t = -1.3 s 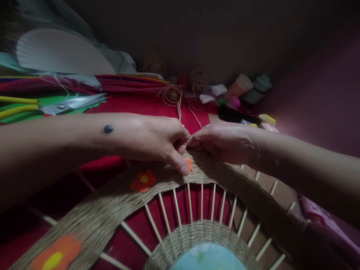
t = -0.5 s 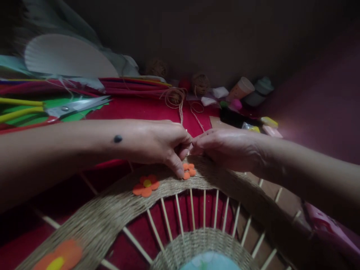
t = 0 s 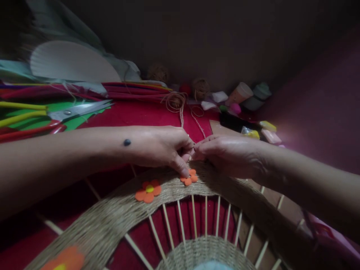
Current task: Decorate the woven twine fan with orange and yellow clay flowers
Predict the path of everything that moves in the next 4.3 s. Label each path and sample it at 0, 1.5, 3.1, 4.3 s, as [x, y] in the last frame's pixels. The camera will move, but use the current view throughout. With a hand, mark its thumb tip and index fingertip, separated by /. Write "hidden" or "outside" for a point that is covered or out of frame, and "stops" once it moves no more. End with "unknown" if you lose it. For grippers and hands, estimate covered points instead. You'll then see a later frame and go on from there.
left hand: [190, 176]/[182, 167] [198, 185]/[182, 172] [201, 184]/[182, 172] [204, 175]/[184, 171]
right hand: [192, 162]/[191, 165] [192, 159]/[193, 162] [194, 160]/[194, 162] [194, 158]/[197, 159]

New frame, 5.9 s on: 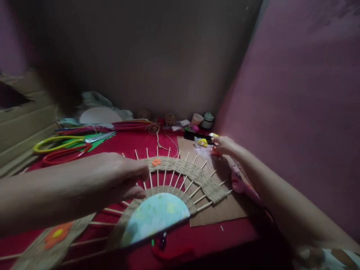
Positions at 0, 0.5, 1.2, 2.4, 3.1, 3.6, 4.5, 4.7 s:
yellow clay in clear wrapper: [202, 143] [197, 137] [175, 161] [175, 170] [175, 172] [177, 171] [181, 165] [182, 166]
right hand: [212, 147]/[212, 142] [195, 139]/[196, 139] [173, 166]/[168, 160] [172, 176]/[165, 164] [171, 181]/[164, 163] [171, 177]/[165, 163] [175, 171]/[172, 160] [175, 171]/[172, 160]

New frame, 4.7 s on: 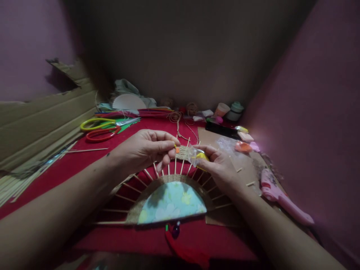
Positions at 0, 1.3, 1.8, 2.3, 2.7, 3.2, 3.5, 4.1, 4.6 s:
small yellow clay piece: [175, 146] hidden [153, 117] hidden hidden hidden [173, 148] hidden hidden
left hand: [176, 144]/[176, 147] [165, 129]/[165, 138] [149, 114]/[154, 127] [162, 130]/[161, 136] [175, 147]/[175, 147] [177, 151]/[177, 150] [176, 147]/[176, 147] [173, 154]/[175, 153] [173, 157]/[175, 154]

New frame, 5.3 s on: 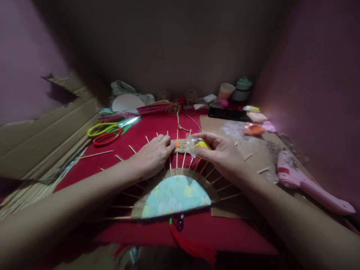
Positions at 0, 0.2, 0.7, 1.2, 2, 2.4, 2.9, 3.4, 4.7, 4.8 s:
woven twine fan: [175, 170] [175, 170] [175, 169] [167, 162] [153, 157] stops
yellow clay in clear wrapper: [200, 145] [202, 144] [201, 147] [205, 142] [201, 141] [211, 130] [223, 123] stops
orange clay in clear wrapper: [254, 130] [254, 130] [254, 130] [254, 130] [254, 130] [254, 130] [254, 130] [241, 119] [190, 159] [191, 161]
left hand: [173, 152]/[175, 149] [165, 143]/[167, 134] [158, 135]/[155, 128] [153, 129]/[150, 120] [185, 151]/[189, 152] [207, 228]/[222, 231] [200, 227]/[204, 233] [193, 208]/[201, 219] [183, 158]/[187, 156] [184, 159]/[188, 158]
right hand: [193, 150]/[190, 139] [195, 148]/[191, 137] [194, 152]/[190, 139] [198, 146]/[195, 134] [195, 146]/[194, 133] [208, 133]/[205, 129] [248, 119]/[239, 112] [236, 127]/[237, 126] [195, 166]/[182, 148] [196, 168]/[180, 149]

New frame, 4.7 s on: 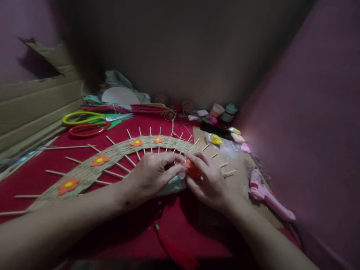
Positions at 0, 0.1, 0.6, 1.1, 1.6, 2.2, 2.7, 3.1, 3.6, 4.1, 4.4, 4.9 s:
orange clay in clear wrapper: [191, 168] [191, 169] [194, 172] [192, 168] [199, 162] stops
small orange clay piece: hidden hidden hidden hidden [185, 162] [179, 156] [173, 151] [179, 153] [178, 154] [177, 154] [176, 155] [179, 157]
left hand: [183, 166]/[186, 164] [182, 167]/[186, 166] [181, 173]/[184, 170] [187, 170]/[183, 178] [184, 162]/[184, 167] [183, 154]/[177, 161] [182, 155]/[177, 153] [180, 154]/[185, 156] [178, 150]/[174, 161] [184, 156]/[191, 156] [182, 159]/[180, 156] [182, 162]/[186, 161]
right hand: [190, 175]/[182, 156] [191, 177]/[181, 157] [193, 178]/[181, 158] [189, 171]/[184, 161] [197, 167]/[193, 154] stops

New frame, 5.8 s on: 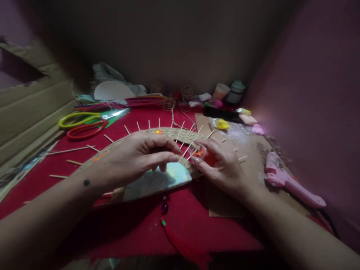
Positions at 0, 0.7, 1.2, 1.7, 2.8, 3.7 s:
orange clay in clear wrapper: [201, 154] [201, 155] [200, 155] [193, 164] [198, 159] [199, 158]
small orange clay piece: hidden hidden hidden hidden [182, 157] [172, 140]
left hand: [177, 157]/[177, 160] [159, 170]/[159, 171] [162, 164]/[164, 165] [183, 166]/[187, 166] [181, 156]/[175, 159] [177, 142]/[181, 145]
right hand: [199, 157]/[194, 144] [198, 157]/[193, 144] [197, 159]/[192, 145] [191, 168]/[183, 152] [195, 162]/[189, 148] [195, 162]/[190, 149]

